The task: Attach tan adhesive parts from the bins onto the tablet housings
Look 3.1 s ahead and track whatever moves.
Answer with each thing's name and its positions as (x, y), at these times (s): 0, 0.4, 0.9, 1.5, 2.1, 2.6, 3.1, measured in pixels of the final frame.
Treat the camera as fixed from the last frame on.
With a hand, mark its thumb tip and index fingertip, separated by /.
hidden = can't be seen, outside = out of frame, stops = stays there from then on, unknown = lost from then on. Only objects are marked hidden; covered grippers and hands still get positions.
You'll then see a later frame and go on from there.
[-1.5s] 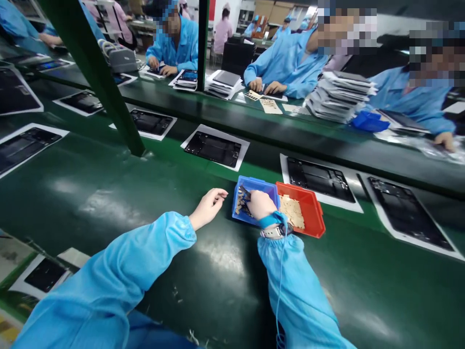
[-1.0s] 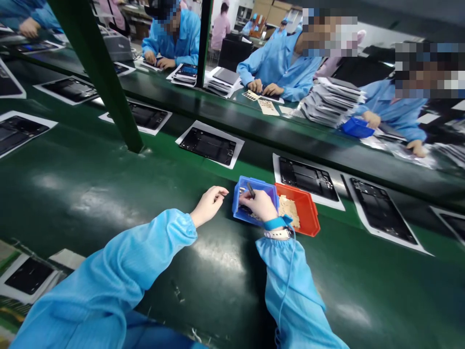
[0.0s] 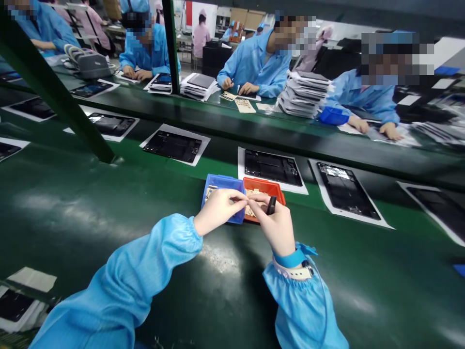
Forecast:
black tweezers: (271, 206) (278, 197) (276, 206) (276, 209) (325, 210) (321, 211) (332, 240)
small flex part with tan adhesive backing: (248, 200) (247, 199) (250, 202) (252, 204) (288, 206) (283, 213) (262, 225)
left hand: (249, 201)/(250, 204) (243, 199)/(245, 200) (245, 200)/(246, 201) (248, 205)/(252, 207) (261, 189)/(260, 189) (263, 191)/(272, 195) (261, 217)/(252, 226)
right hand: (251, 199)/(248, 201) (269, 195)/(267, 198) (257, 205)/(252, 203) (257, 209)/(253, 209) (298, 205)/(308, 196) (291, 211)/(299, 195) (293, 229)/(287, 209)

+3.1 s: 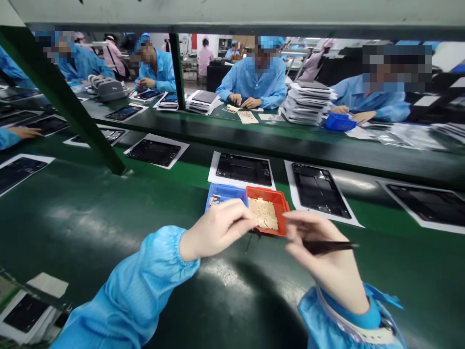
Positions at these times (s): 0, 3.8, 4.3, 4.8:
black tweezers: (325, 247) hidden (248, 287) (210, 287)
black tablet housing on white sheet: (320, 191) outside (208, 323) (191, 308)
small flex part with tan adhesive backing: (257, 232) hidden (255, 249) (222, 254)
left hand: (255, 224)/(248, 233) outside/(110, 277) (141, 328)/(150, 294) (162, 281)/(160, 272)

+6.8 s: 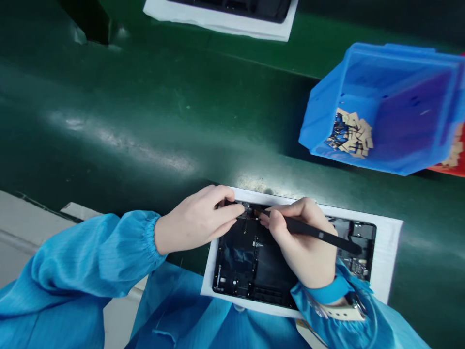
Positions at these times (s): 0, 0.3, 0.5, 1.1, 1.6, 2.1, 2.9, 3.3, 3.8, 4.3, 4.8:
black tweezers: (314, 232) (315, 231) (328, 231) (340, 237) (248, 248) (257, 255) (239, 262) outside hidden (384, 96) (341, 117)
black tablet housing on white sheet: (291, 257) (289, 257) (290, 259) (293, 260) (289, 267) (286, 262) (296, 270) (302, 280) outside outside hidden
left hand: (232, 214)/(239, 208) (232, 216)/(245, 204) (232, 215)/(244, 204) (232, 216)/(255, 207) (231, 226)/(243, 209) (243, 247)/(245, 206) (234, 237)/(244, 209) (240, 229)/(248, 211) (260, 239)/(288, 226) outside outside
right hand: (268, 210)/(277, 219) (271, 212)/(281, 220) (284, 210)/(294, 222) (297, 213)/(302, 223) (247, 231)/(254, 234) (260, 228)/(257, 231) (253, 236)/(246, 235) (377, 309)/(367, 288) unknown

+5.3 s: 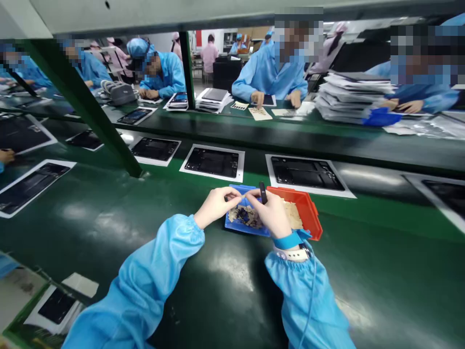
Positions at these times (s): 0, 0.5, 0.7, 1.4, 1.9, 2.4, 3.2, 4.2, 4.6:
black tweezers: (263, 194) (272, 192) (282, 189) (282, 202) (283, 201) (313, 204) (379, 211) (363, 260) (345, 252)
small flex part with tan adhesive backing: (243, 196) (251, 194) (251, 197) (254, 204) (258, 203) (278, 203) (317, 205) (260, 217) (259, 218)
left hand: (241, 197)/(241, 197) (251, 196)/(252, 196) (249, 198)/(250, 199) (251, 201)/(251, 202) (256, 204)/(258, 204) (274, 192)/(274, 195) (286, 195)/(292, 197) (247, 210)/(241, 222) (246, 213)/(242, 224)
right hand: (247, 193)/(245, 197) (251, 190)/(247, 196) (269, 187)/(266, 194) (260, 205)/(258, 208) (258, 205)/(261, 207) unknown

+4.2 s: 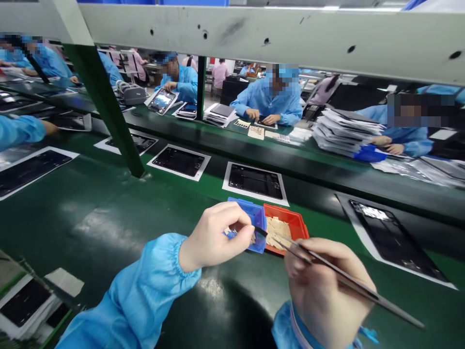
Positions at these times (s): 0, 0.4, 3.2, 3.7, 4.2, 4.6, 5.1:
black tweezers: (349, 281) (334, 273) hidden (297, 316) (253, 292) (223, 275) (216, 282)
black tablet housing on white sheet: (392, 238) (392, 238) outside outside (200, 339) (195, 307) (190, 280)
small flex part with tan adhesive backing: (262, 233) (260, 233) hidden (316, 291) (242, 274) (197, 264) (191, 271)
left hand: (250, 225)/(244, 235) (249, 227)/(244, 236) (265, 288)/(244, 220) outside (188, 281)/(189, 270) (187, 269)/(183, 269) (180, 268)/(175, 270)
right hand: (320, 262)/(301, 245) (296, 251)/(294, 239) outside (275, 317)/(276, 312) unknown

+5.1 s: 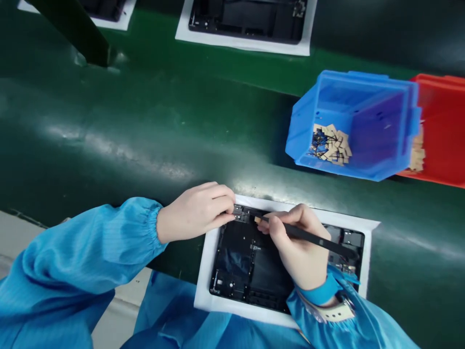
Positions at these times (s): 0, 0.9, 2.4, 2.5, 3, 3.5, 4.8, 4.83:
black tweezers: (309, 237) (307, 237) hidden (320, 260) (257, 248) (246, 241) outside outside
black tablet housing on white sheet: (283, 262) (285, 260) (284, 263) (282, 264) (283, 267) (283, 268) (299, 284) (300, 283)
left hand: (235, 213)/(226, 214) (235, 215)/(236, 210) (234, 219)/(258, 211) (234, 222)/(254, 209) (233, 229)/(242, 213) (229, 222)/(242, 212) (266, 212)/(266, 204) (266, 213)/(266, 210)

